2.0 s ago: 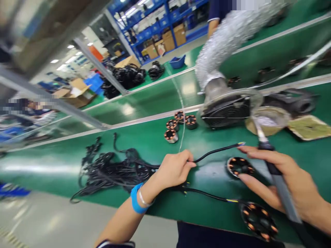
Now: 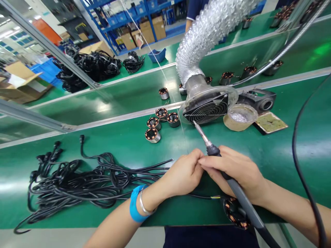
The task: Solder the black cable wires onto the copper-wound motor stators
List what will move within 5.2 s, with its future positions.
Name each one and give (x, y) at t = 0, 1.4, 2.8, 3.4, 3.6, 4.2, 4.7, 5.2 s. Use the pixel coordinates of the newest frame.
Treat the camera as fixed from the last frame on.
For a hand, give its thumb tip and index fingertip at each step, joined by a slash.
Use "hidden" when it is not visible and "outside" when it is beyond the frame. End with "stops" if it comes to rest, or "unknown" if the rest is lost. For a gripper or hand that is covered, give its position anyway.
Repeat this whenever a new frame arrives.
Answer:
soldering iron: (232, 182) (271, 164) (255, 187) (249, 191) (254, 193) (256, 189) (257, 176) (236, 170)
black power cable: (163, 172) (157, 166) (155, 166) (155, 166) (155, 166) (156, 166) (156, 166) (161, 167)
thin solder wire: (167, 81) (154, 94) (157, 92) (156, 92) (156, 92) (156, 92) (155, 91) (151, 92)
left hand: (204, 162)/(205, 166) (199, 150)/(197, 155) (200, 150)/(198, 154) (200, 149)/(198, 154) (201, 149)/(199, 154) (202, 149)/(199, 154) (202, 149)/(200, 154) (207, 161)/(202, 167)
right hand: (210, 165)/(202, 163) (244, 154)/(234, 147) (231, 170)/(224, 164) (227, 173)/(220, 166) (230, 172)/(223, 165) (234, 171)/(224, 163) (237, 164)/(233, 149) (214, 154)/(212, 157)

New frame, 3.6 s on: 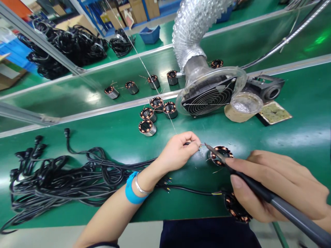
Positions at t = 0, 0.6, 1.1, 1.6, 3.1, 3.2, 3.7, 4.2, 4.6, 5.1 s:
soldering iron: (264, 194) (267, 190) (270, 175) (240, 166) (262, 167) (282, 168) (292, 171) (289, 196) (300, 193) (266, 178)
black power cable: (151, 162) (152, 162) (151, 162) (156, 163) (159, 172) stops
thin solder wire: (148, 76) (149, 76) (147, 75) (142, 76) (138, 82) (138, 84) stops
left hand: (201, 143)/(198, 148) (201, 143)/(199, 148) (202, 143)/(199, 148) (208, 155)/(202, 162) (203, 153)/(197, 162) stops
right hand: (234, 169)/(228, 162) (239, 168)/(229, 160) (243, 160)/(244, 144) (215, 149)/(213, 152) (232, 153)/(225, 145) (246, 159)/(236, 147) (254, 164)/(245, 160) (257, 183)/(241, 176) (264, 181)/(250, 171) (232, 157)/(225, 154)

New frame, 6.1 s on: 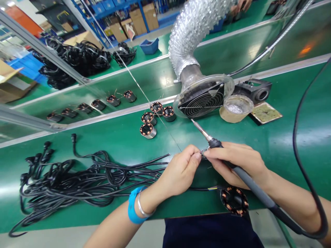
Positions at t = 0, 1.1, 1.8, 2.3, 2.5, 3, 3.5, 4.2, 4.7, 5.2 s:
soldering iron: (238, 170) (268, 154) (272, 158) (263, 160) (260, 162) (257, 163) (247, 159) (223, 153) (244, 156) (218, 156)
black power cable: (158, 170) (158, 163) (156, 163) stops
thin solder wire: (142, 91) (144, 90) (147, 87) (143, 88) (143, 88) (142, 89) (139, 89) (137, 91) (140, 89) (139, 89)
left hand: (201, 153)/(200, 162) (198, 148)/(199, 154) (198, 147)/(200, 153) (195, 146)/(195, 152) (195, 147)/(195, 153) (193, 146)/(194, 151) (192, 145)/(192, 149) (191, 146)/(191, 154) (195, 146)/(193, 153) (194, 150)/(196, 156)
right hand: (213, 157)/(205, 157) (239, 149)/(232, 147) (240, 151)/(233, 148) (237, 153)/(228, 150) (234, 155)/(225, 152) (231, 155)/(221, 152) (221, 148)/(210, 137) (205, 144)/(196, 142) (220, 147)/(209, 133) (200, 148)/(188, 146)

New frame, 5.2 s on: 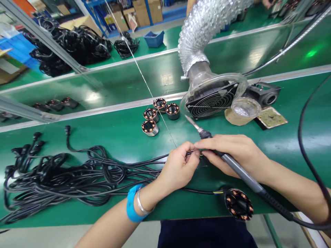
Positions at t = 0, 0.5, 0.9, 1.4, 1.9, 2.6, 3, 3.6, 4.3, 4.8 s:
soldering iron: (228, 159) (242, 157) (271, 165) (269, 172) (278, 170) (275, 143) (260, 150) (257, 157) (229, 165) (234, 176)
thin solder wire: (145, 81) (149, 85) (150, 85) (150, 86) (149, 85) (152, 87) (147, 84) (145, 83) (148, 82) (153, 82)
left hand: (199, 151)/(200, 157) (197, 148)/(196, 156) (198, 148)/(196, 156) (199, 148)/(197, 156) (199, 147)/(196, 156) (198, 149)/(197, 156) (198, 148)/(196, 157) (198, 149)/(195, 157) (198, 150)/(197, 161) (210, 155)/(200, 164)
right hand: (208, 150)/(196, 147) (216, 146)/(203, 139) (243, 159)/(233, 154) (241, 163)/(230, 160) (249, 163)/(240, 157) (251, 132)/(250, 117) (233, 141)/(227, 137) (229, 147)/(225, 142) (212, 153)/(203, 149) (215, 158)/(205, 158)

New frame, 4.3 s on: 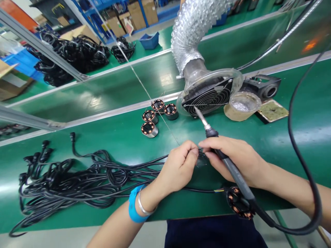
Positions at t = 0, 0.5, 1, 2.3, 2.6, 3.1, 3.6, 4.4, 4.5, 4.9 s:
soldering iron: (228, 163) (233, 173) (237, 161) (291, 180) (291, 178) (289, 181) (281, 205) (283, 203) (286, 204) (296, 201)
black power cable: (158, 163) (157, 165) (157, 164) (162, 170) stops
thin solder wire: (142, 85) (147, 85) (147, 85) (143, 91) stops
left hand: (197, 149)/(196, 160) (208, 153)/(200, 162) (208, 154)/(201, 165) (206, 155)/(198, 163) (204, 154)/(198, 163) (205, 155)/(198, 165) (205, 155)/(199, 165) (206, 155)/(200, 165) stops
right hand: (210, 152)/(201, 148) (214, 156)/(204, 157) (212, 157)/(209, 148) (260, 165)/(249, 161) (260, 166)/(250, 164) (256, 170)/(244, 166) (254, 187)/(239, 179) (255, 186)/(242, 178) (257, 185)/(242, 178) (265, 185)/(252, 177)

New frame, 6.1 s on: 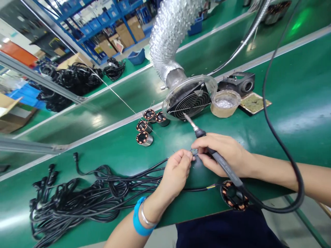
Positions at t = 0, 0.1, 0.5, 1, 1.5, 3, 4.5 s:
soldering iron: (217, 157) (216, 155) (224, 158) (230, 163) (234, 156) (226, 158) (225, 157)
copper-wound motor stator: hidden hidden hidden hidden (211, 156) (212, 163) (213, 162)
thin solder wire: (119, 98) (119, 96) (118, 95) (116, 97) (124, 99) (122, 103) (137, 105)
left hand: (195, 148)/(192, 161) (194, 148)/(192, 160) (201, 153)/(193, 159) (198, 152)/(191, 159) (200, 150)/(198, 161) (202, 157)/(200, 169) (199, 160)/(197, 170)
right hand: (203, 152)/(195, 150) (202, 149)/(193, 147) (207, 152)/(200, 151) (210, 157)/(203, 155) (210, 150)/(204, 145) (209, 154)/(208, 156) (210, 163)/(197, 152)

